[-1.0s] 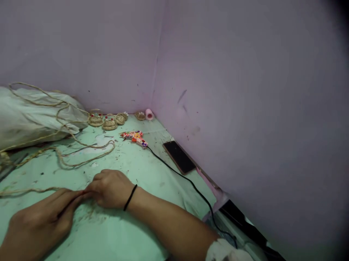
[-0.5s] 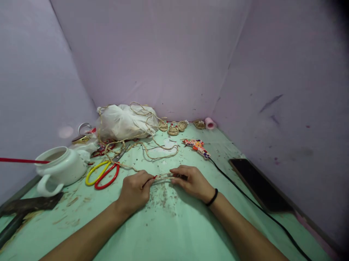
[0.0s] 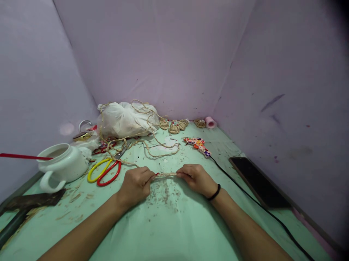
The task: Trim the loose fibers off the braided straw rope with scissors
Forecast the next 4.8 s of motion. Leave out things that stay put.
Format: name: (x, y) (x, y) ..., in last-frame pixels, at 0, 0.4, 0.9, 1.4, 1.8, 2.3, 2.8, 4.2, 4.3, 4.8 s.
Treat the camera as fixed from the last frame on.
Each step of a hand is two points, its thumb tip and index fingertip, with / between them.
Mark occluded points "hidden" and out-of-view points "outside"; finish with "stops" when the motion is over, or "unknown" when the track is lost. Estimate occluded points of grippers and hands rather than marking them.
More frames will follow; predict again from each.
braided straw rope: (166, 175) (166, 175) (162, 175) (159, 177) (160, 182) (160, 185) (162, 179) (162, 182) (162, 184) (163, 186)
left hand: (153, 177)/(154, 180) (149, 177)/(153, 179) (153, 177)/(157, 180) (154, 179)/(155, 182) (157, 183)/(163, 179) (158, 183)/(159, 190) (152, 178)/(149, 188) (150, 182)/(151, 187) (150, 182)/(151, 188) (147, 184)/(151, 189)
right hand: (178, 175)/(175, 177) (179, 176)/(177, 179) (163, 180)/(164, 174) (166, 180)/(160, 179) (166, 184)/(162, 187) (165, 188)/(161, 191) (166, 187)/(162, 187) (175, 185)/(173, 186) (176, 185)/(175, 186) (177, 188)/(176, 186)

